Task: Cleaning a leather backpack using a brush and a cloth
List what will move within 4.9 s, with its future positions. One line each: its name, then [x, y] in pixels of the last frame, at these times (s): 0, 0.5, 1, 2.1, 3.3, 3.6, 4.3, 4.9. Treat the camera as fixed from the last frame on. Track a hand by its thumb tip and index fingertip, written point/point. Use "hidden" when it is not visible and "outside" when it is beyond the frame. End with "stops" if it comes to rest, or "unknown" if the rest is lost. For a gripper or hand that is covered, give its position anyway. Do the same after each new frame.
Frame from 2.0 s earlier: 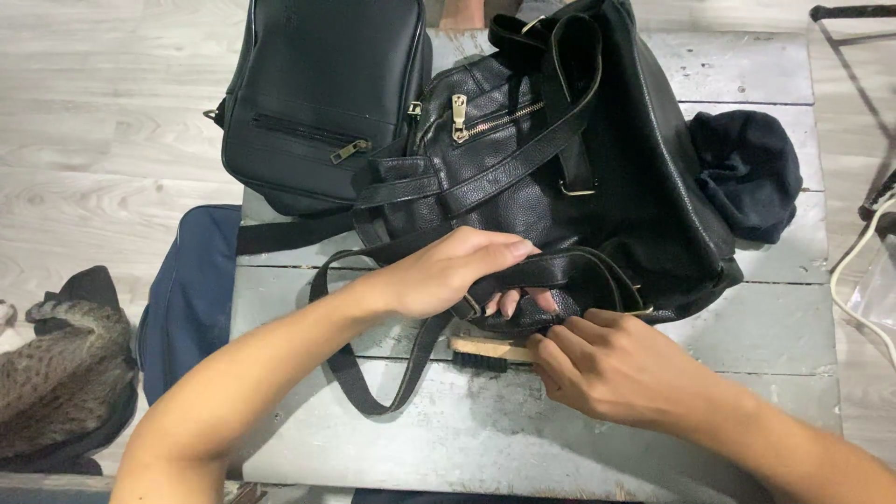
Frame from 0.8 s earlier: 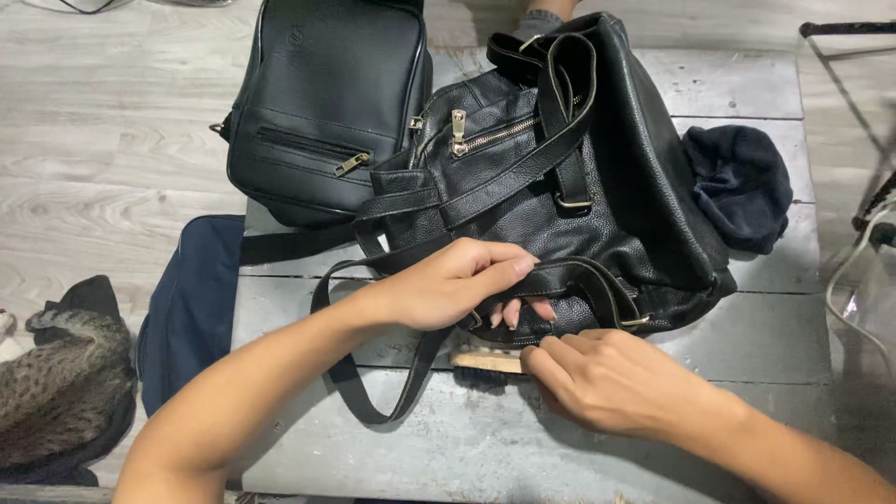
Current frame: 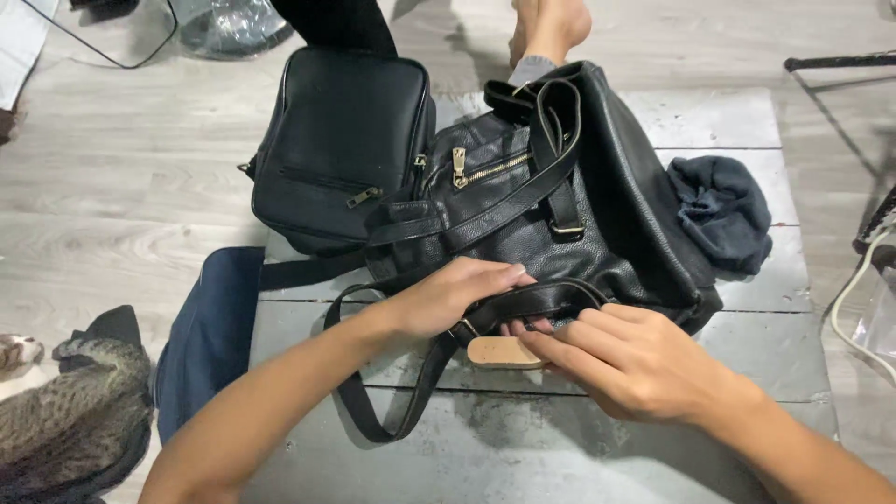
wooden brush: [518, 353] [540, 335] [544, 312] [526, 318] stops
left hand: [522, 270]/[547, 310] [519, 282]/[536, 296] [514, 265]/[549, 308] [509, 261]/[545, 305] stops
right hand: [567, 357]/[531, 334] [576, 345]/[552, 322] [582, 330]/[562, 300] [558, 340]/[538, 307] [562, 329]/[538, 311] [561, 335]/[535, 313] [566, 338]/[539, 307] [567, 341]/[540, 306]

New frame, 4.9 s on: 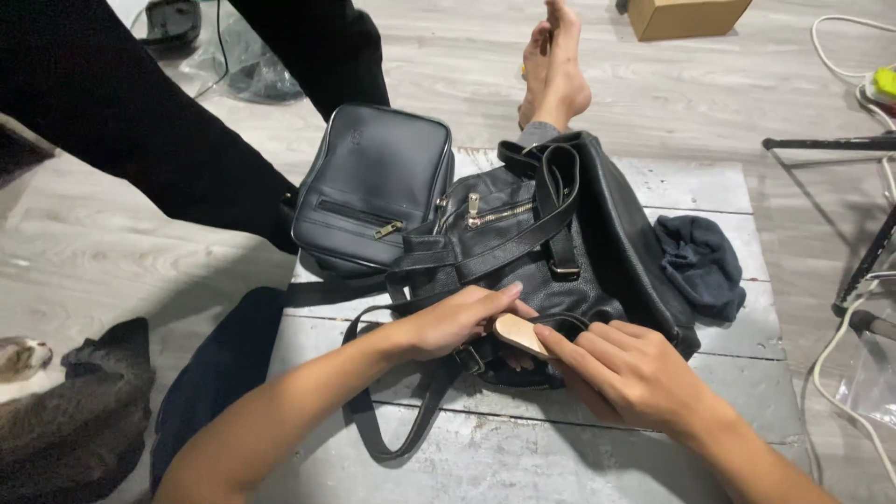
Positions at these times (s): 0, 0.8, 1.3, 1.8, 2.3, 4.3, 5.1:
wooden brush: [528, 337] [528, 345] [521, 340] [525, 335] [523, 333] [566, 345] [565, 346]
left hand: [518, 285]/[542, 329] [520, 296]/[540, 329] [513, 290]/[535, 329] [517, 282]/[539, 333] [515, 280]/[541, 336] [531, 310]/[550, 311] [528, 309]/[547, 322]

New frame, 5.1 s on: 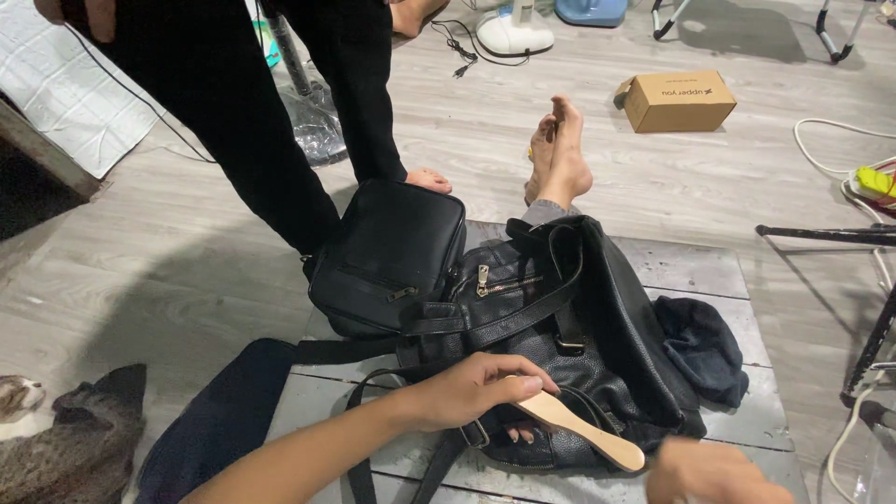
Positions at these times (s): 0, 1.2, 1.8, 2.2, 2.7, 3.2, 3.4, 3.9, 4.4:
wooden brush: [574, 423] [554, 414] [549, 410] [561, 419] [548, 411] [545, 404] [554, 393] [539, 386] [533, 394]
left hand: [538, 383]/[556, 397] [537, 385]/[554, 394] [537, 386]/[553, 393] [545, 389]/[563, 390] [539, 387]/[558, 396] [535, 392]/[553, 399] [530, 370]/[554, 391] [516, 350]/[554, 377] [514, 352]/[558, 372]
right hand: [730, 494]/[690, 477] [574, 435]/[569, 410] [574, 434]/[565, 408] [593, 438]/[574, 414] [574, 434]/[567, 408] [570, 433]/[556, 400] [581, 434]/[568, 393] [569, 436]/[546, 396] [565, 443]/[540, 403]

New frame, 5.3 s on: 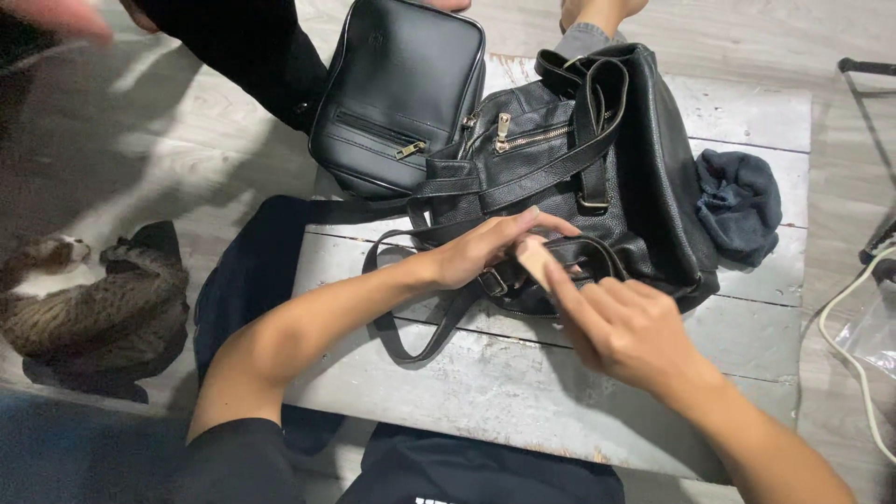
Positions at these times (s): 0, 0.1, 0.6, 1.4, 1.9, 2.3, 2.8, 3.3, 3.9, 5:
wooden brush: [538, 262] [544, 257] [564, 241] [538, 262] [566, 241] [568, 242] [558, 251] [546, 254] [581, 229] [551, 254]
right hand: [577, 301]/[555, 265] [579, 300]/[557, 262] [590, 292]/[566, 254] [577, 300]/[558, 270] [586, 296]/[569, 258] [592, 293]/[573, 257] [583, 292]/[563, 261] [579, 298]/[566, 276] [593, 289]/[584, 263] [584, 301]/[564, 265]

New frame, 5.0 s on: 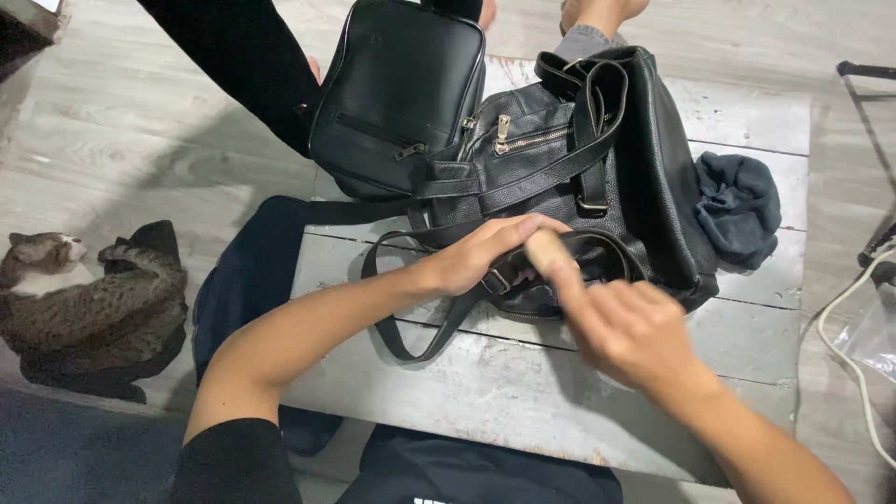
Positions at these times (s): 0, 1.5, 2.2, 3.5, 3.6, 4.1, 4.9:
wooden brush: [550, 256] [550, 255] [539, 259] [546, 255] [585, 232] [555, 249] [547, 251]
left hand: [537, 220]/[571, 239] [532, 218]/[569, 235] [534, 218]/[566, 246] [529, 267]/[565, 223] stops
right hand: [583, 303]/[563, 267] [576, 302]/[558, 270] [572, 306]/[555, 274] [581, 299]/[562, 261] [598, 287]/[583, 247] [584, 292]/[568, 259] [578, 296]/[561, 259]

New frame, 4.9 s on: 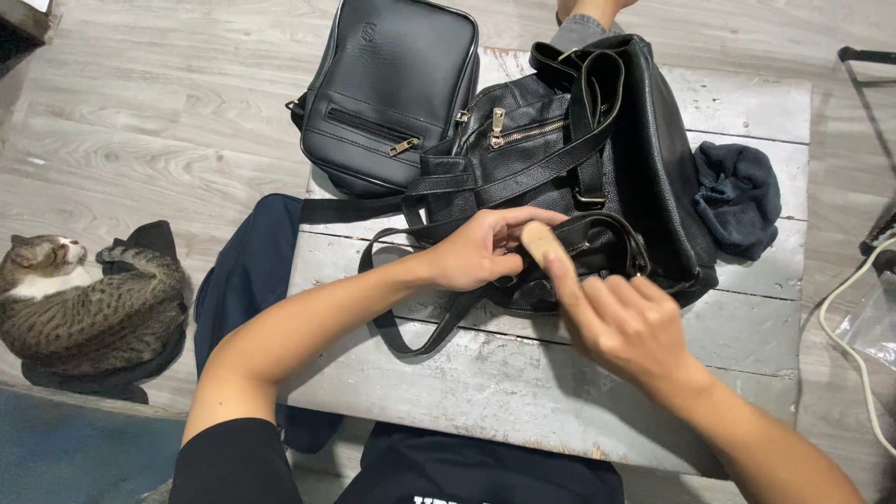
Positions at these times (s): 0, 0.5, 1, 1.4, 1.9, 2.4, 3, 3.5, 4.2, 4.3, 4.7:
wooden brush: [543, 246] [583, 226] [545, 255] [546, 253] [592, 225] [542, 256] [601, 274] [597, 280] [566, 282] [562, 286] [592, 266]
left hand: [523, 263]/[563, 220] [522, 263]/[566, 218] [518, 262]/[562, 219] [522, 262]/[562, 219] [520, 262]/[563, 220] [526, 261]/[560, 234] [545, 274]/[554, 270] [549, 298]/[538, 307] [534, 286]/[565, 268] stops
right hand: [575, 292]/[557, 255] [593, 279]/[582, 245] [582, 295]/[560, 262] [582, 295]/[561, 263] [600, 275]/[587, 238] [583, 299]/[560, 260] [582, 290]/[628, 273] [611, 284]/[617, 286] [572, 311]/[597, 307] [570, 314]/[597, 304] [586, 301]/[614, 297]

